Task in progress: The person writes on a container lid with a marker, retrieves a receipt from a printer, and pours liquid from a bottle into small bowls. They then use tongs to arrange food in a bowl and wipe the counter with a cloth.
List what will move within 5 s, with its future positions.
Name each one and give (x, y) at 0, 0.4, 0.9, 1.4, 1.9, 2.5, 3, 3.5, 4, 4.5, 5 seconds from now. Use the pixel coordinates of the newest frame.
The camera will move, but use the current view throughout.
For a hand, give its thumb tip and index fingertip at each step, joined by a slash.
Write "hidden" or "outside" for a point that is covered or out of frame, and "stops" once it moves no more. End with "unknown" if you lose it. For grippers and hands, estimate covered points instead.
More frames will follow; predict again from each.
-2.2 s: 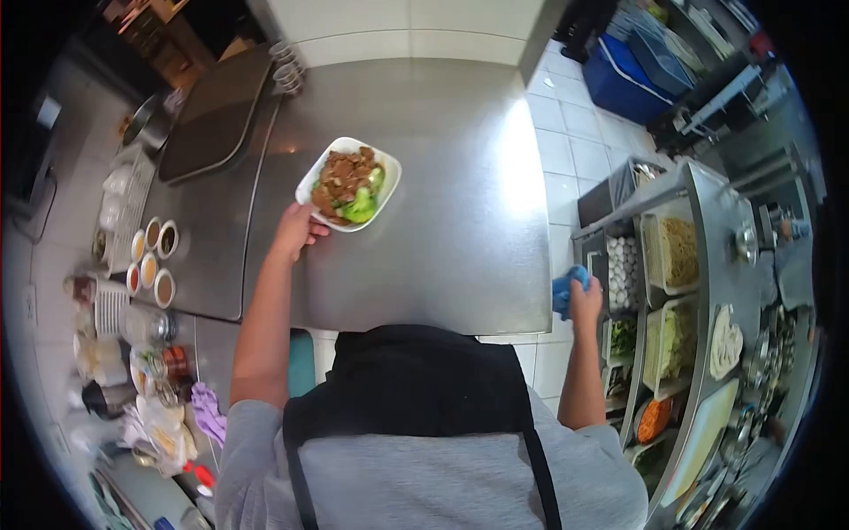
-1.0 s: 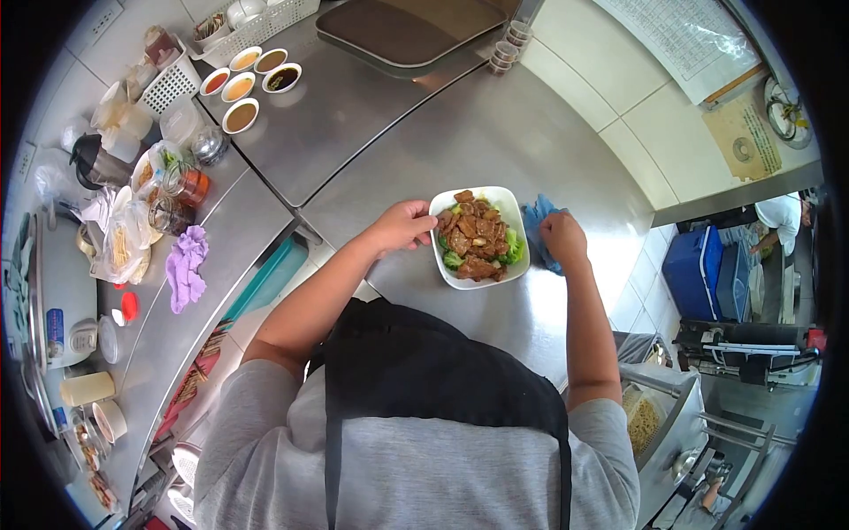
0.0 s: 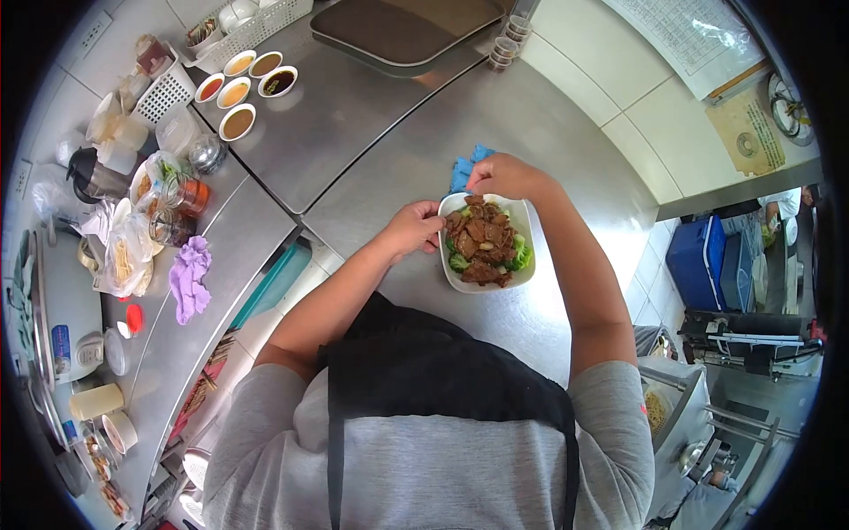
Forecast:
white square bowl of beef and broccoli: (486, 242) (487, 242) (485, 243) (486, 242) (485, 241) (485, 243) (485, 244) (486, 259) (479, 264) (428, 238) (430, 238)
blue cloth: (467, 168) (475, 168) (495, 170) (555, 208) (529, 193) (450, 184) (539, 219) (556, 223) (523, 230) (514, 215) (604, 366)
left hand: (446, 220)/(450, 217) (445, 220)/(448, 217) (446, 219)/(449, 216) (444, 216)/(447, 215) (446, 194)/(449, 215) (445, 207)/(448, 219) (458, 193)/(455, 217) (440, 237)/(437, 257) (453, 220)/(449, 232) (391, 200)/(392, 213) (389, 197)/(391, 211)
right hand: (480, 192)/(475, 190) (490, 193)/(487, 190) (508, 196)/(504, 192) (569, 214)/(568, 210) (534, 186)/(539, 182) (453, 190)/(441, 186) (525, 199)/(522, 193) (565, 215)/(565, 210) (501, 204)/(496, 200) (520, 170)/(522, 156) (630, 333)/(632, 335)

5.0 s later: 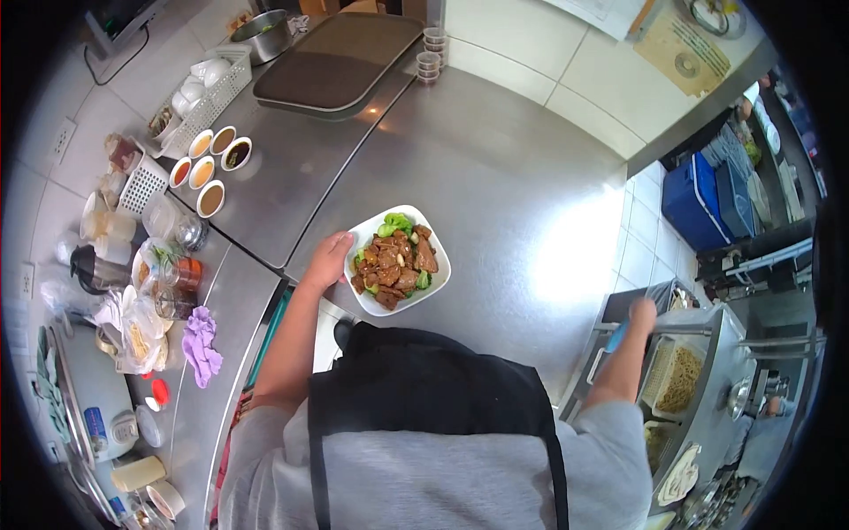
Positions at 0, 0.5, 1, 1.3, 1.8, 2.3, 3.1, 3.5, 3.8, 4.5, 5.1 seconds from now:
white square bowl of beef and broccoli: (397, 260) (399, 251) (394, 249) (394, 246) (394, 243) (393, 243) (392, 243) (393, 240) (393, 240) (361, 218) (342, 208)
blue cloth: (617, 337) (483, 242) (502, 248) (476, 268) (482, 266) (480, 268) (467, 281) (474, 283) (521, 263) (405, 283) (640, 288)
left hand: (349, 233)/(357, 245) (350, 234)/(359, 248) (347, 237)/(353, 247) (354, 250)/(356, 240) (356, 259)/(359, 244) (359, 265)/(360, 251) (363, 265)/(364, 260) (365, 267)/(372, 268) (361, 266)/(368, 261) (341, 261)/(347, 253) (316, 253)/(324, 242)
right hand: (634, 295)/(637, 297) (468, 217)/(473, 217) (455, 252)/(449, 242) (478, 249)/(474, 242) (453, 239)/(445, 224) (452, 257)/(439, 250) (456, 269)/(446, 261) (481, 272)/(471, 265) (497, 287)/(495, 270) (405, 281)/(400, 262) (637, 292)/(639, 286)

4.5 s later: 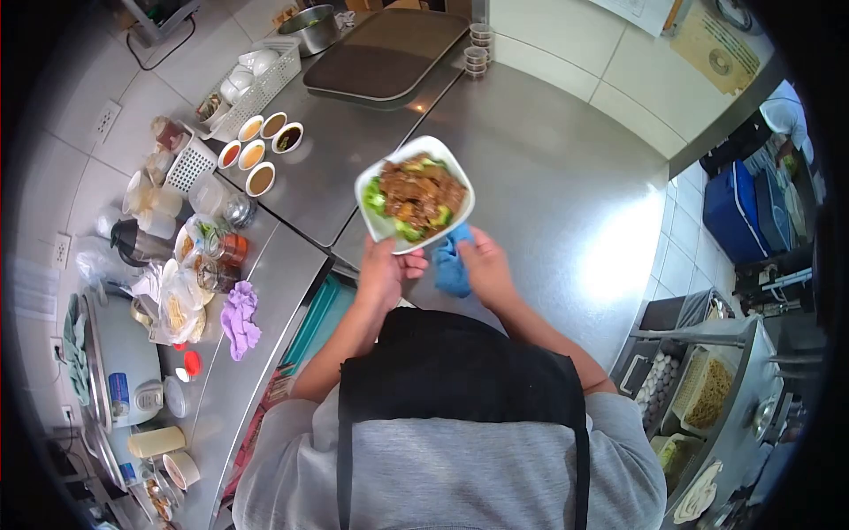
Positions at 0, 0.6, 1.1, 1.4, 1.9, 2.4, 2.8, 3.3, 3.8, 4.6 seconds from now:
white square bowl of beef and broccoli: (414, 195) (394, 185) (372, 181) (328, 210) (398, 234) (414, 200) (415, 158) (439, 134) stops
blue cloth: (452, 262) (679, 288) (386, 303) (506, 158) (431, 167) (472, 249) (549, 189) (545, 188) (547, 191) (495, 211)
left hand: (392, 236)/(398, 230) (367, 227)/(375, 218) (340, 228)/(350, 213) (298, 256)/(308, 242) (348, 271)/(356, 249) (373, 234)/(369, 200) (399, 188)/(382, 173) (398, 184)/(390, 173) (382, 238)/(384, 223) (332, 329)/(320, 313)
right hand: (453, 260)/(449, 242) (676, 291)/(679, 286) (416, 279)/(410, 273) (487, 178)/(489, 171) (451, 184)/(427, 176) (492, 215)/(459, 218) (537, 208)/(545, 190) (537, 208)/(543, 189) (538, 210)/(542, 192) (492, 229)/(489, 215)

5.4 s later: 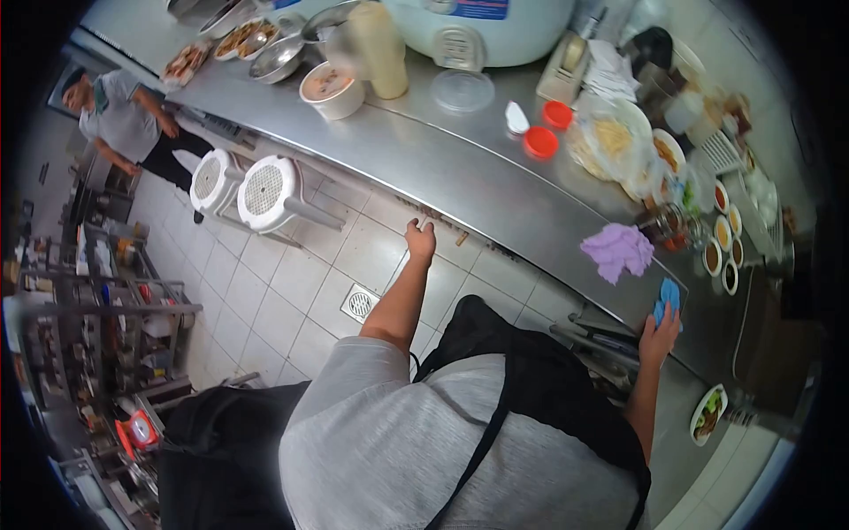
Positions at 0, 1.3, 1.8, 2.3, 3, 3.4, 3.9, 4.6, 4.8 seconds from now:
blue cloth: (667, 301) (668, 297) (669, 280) (670, 294) stops
small metal serving utensil: hidden (407, 214) (364, 242) (609, 243) (712, 393) (728, 433) hidden hidden hidden
left hand: (432, 225)/(416, 218) (399, 209)/(404, 211) (364, 251)/(365, 246) (601, 234)/(599, 231) (659, 311)/(662, 305) (661, 310)/(663, 307) (654, 298)/(657, 293) (413, 257)/(410, 246) (348, 261)/(346, 250)
right hand: (654, 318)/(670, 303) (658, 311)/(671, 297) (664, 299)/(675, 285) (650, 295)/(664, 279) (741, 424)/(744, 424) (732, 440)/(732, 439) (724, 428)/(726, 432) (593, 168)/(605, 144) (571, 101)/(589, 78)

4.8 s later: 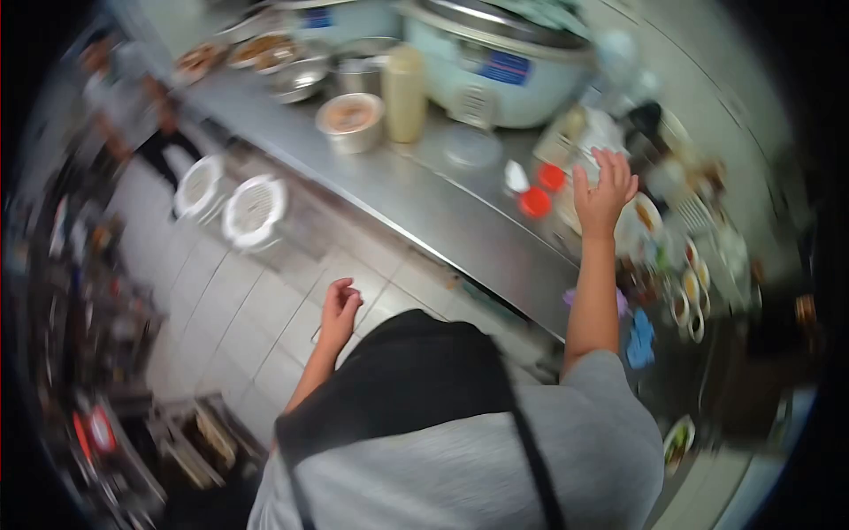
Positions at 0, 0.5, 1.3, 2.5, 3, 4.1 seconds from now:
purple cloth: (594, 302) (594, 302) (594, 302) (593, 294) (533, 253) hidden
long metal spoon: hidden (552, 244) (553, 254) (675, 266) hidden hidden
left hand: (354, 296)/(353, 285) (358, 274)/(359, 270) (545, 235)/(547, 233) (670, 263)/(675, 253) (556, 215)/(551, 207) (224, 325)/(222, 319)
right hand: (580, 176)/(598, 159) (610, 266)/(620, 255) (607, 302)/(625, 283) (586, 310)/(614, 287) (536, 268)/(541, 245) (383, 71)/(417, 41)

